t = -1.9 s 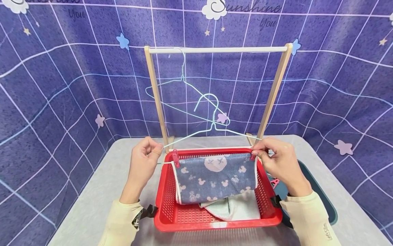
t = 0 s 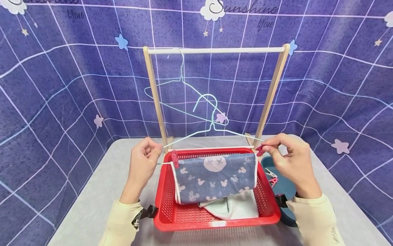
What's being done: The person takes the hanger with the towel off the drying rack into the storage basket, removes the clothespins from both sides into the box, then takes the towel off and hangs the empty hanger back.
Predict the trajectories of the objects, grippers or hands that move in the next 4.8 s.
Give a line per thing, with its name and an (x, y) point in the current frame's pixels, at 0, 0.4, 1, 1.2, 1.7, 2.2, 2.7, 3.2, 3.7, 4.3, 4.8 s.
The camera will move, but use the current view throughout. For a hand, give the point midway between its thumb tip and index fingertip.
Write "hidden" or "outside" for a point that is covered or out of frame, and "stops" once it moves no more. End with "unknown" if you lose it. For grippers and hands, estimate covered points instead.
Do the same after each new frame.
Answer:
red clothespin: (261, 150) (268, 146) (299, 151) (291, 158) (286, 173) (288, 176) (280, 189) stops
right hand: (260, 146) (265, 143) (295, 144) (287, 151) (277, 168) (279, 176) (277, 176) (279, 169) (279, 153) (253, 145) (214, 149)

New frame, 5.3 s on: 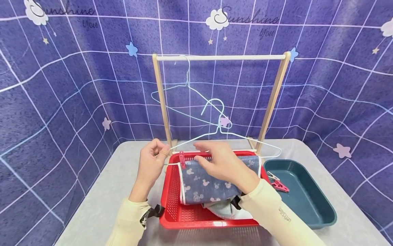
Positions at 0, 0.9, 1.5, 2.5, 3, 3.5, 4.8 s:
right hand: (190, 153) (177, 157) (177, 159) (180, 157) stops

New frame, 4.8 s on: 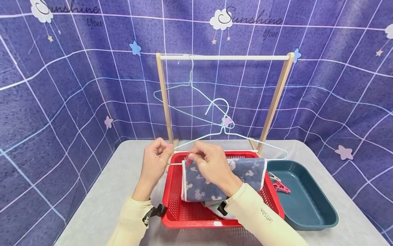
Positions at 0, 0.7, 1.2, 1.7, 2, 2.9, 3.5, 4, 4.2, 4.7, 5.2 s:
blue patterned towel: (212, 187) (214, 187) (219, 183) (221, 181) stops
red clothespin: (189, 161) (194, 156) (205, 151) (226, 151) (246, 148) (294, 152) (299, 156) (295, 162) (292, 166) (290, 174) (286, 199)
right hand: (186, 156) (191, 152) (201, 151) (220, 150) (242, 149) (288, 148) (293, 154) (286, 163) (284, 168) (282, 176) (282, 178)

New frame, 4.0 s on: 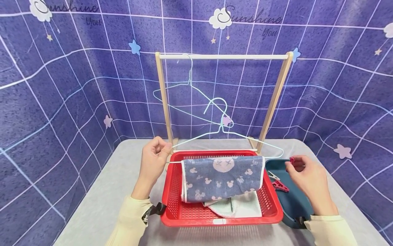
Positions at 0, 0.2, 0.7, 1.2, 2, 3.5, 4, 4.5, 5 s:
light blue wire hanger: (222, 131) (222, 131) (221, 131) (221, 131) (220, 129) (213, 121) stops
blue patterned towel: (223, 179) (223, 179) (223, 179) (223, 179) (223, 178) (218, 168) stops
red clothespin: (292, 161) (290, 165) (288, 172) (284, 197) (284, 197) (284, 197) (284, 197) (284, 197) hidden
left hand: (166, 148) (166, 147) (166, 148) (166, 147) (164, 147) (156, 142) stops
right hand: (284, 162) (283, 167) (281, 175) (280, 177) (275, 172) (249, 164) (242, 165) (238, 164) (236, 164)

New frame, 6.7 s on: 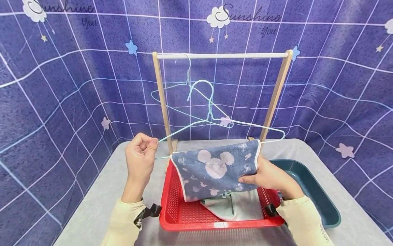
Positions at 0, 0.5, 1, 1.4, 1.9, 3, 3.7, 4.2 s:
right hand: (235, 162) (234, 166) (235, 171) (235, 170) (236, 160) (234, 161) (234, 154) (233, 156)

